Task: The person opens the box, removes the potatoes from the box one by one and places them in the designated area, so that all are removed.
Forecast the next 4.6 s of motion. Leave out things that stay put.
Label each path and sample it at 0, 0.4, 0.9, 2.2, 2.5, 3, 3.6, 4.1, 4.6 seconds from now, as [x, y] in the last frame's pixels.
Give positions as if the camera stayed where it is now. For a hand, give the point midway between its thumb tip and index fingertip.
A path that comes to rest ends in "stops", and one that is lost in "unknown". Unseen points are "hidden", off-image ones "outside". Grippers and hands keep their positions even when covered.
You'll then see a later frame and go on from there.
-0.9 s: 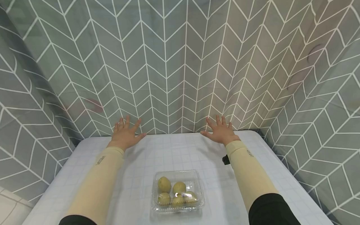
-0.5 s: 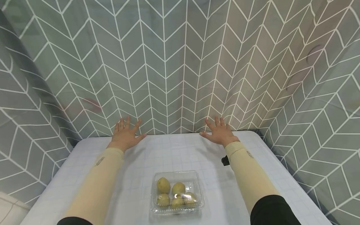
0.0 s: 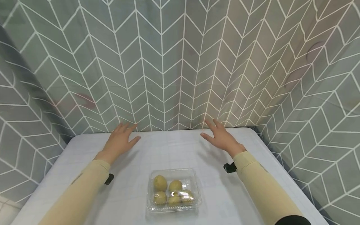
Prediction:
left hand: [135, 131] [133, 141] [135, 155] [147, 187] [151, 191] [155, 197] stops
right hand: [203, 128] [202, 136] [200, 147] [195, 185] [193, 189] [191, 195] stops

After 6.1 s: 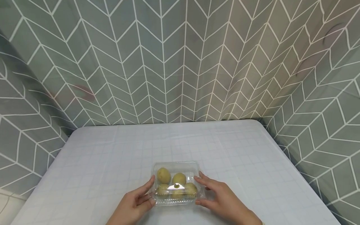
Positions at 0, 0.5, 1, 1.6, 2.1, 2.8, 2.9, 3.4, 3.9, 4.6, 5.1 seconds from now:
clear plastic clamshell box: [178, 183] [178, 183] [178, 183] [178, 181] [178, 176] [178, 173] stops
left hand: [154, 191] [155, 190] [153, 181] [153, 161] [154, 153] [153, 149] [153, 149] [154, 153] [151, 159] [148, 176] [151, 183]
right hand: [194, 193] [198, 188] [200, 174] [198, 156] [196, 147] [196, 147] [195, 148] [194, 151] stops

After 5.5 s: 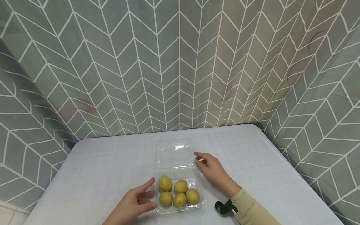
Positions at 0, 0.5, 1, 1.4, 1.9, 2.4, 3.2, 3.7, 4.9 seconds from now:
small yellow potato: [181, 186] [181, 186] [181, 186] [181, 186] [181, 186] [181, 187] [180, 187] [179, 185] [180, 177]
right hand: [194, 159] [192, 159] [183, 169] [180, 179] [176, 188] [175, 190] [175, 192] [174, 189] [176, 180]

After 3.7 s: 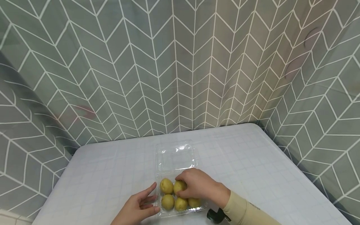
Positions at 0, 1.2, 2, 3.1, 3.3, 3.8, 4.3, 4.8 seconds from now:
small yellow potato: [180, 187] [180, 179] [189, 170] [208, 160] [210, 159] [213, 158] [217, 160] [218, 160]
right hand: [175, 191] [176, 182] [185, 172] [205, 161] [207, 160] [212, 160] [215, 160] [217, 161]

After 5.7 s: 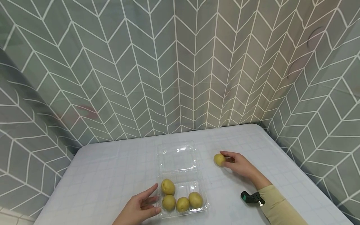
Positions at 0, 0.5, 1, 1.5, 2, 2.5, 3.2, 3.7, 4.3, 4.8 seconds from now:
small yellow potato: [196, 200] [196, 200] [196, 200] [196, 200] [196, 200] [196, 200] [193, 198] [193, 199] [190, 189] [188, 183]
right hand: [220, 159] [221, 159] [220, 155] [205, 167] [192, 185] [189, 196] [188, 200] [189, 205] [185, 193] [183, 186]

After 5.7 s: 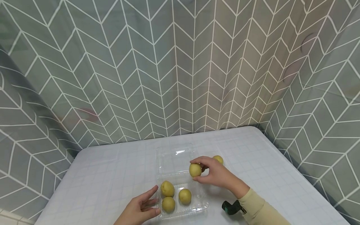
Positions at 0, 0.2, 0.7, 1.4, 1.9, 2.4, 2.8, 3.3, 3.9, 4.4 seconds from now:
small yellow potato: [195, 170] [200, 168] [209, 165] [223, 157] [232, 154] [238, 155] [239, 156] [239, 157] [235, 157] [235, 157]
right hand: [191, 174] [195, 172] [207, 167] [222, 159] [231, 155] [237, 155] stops

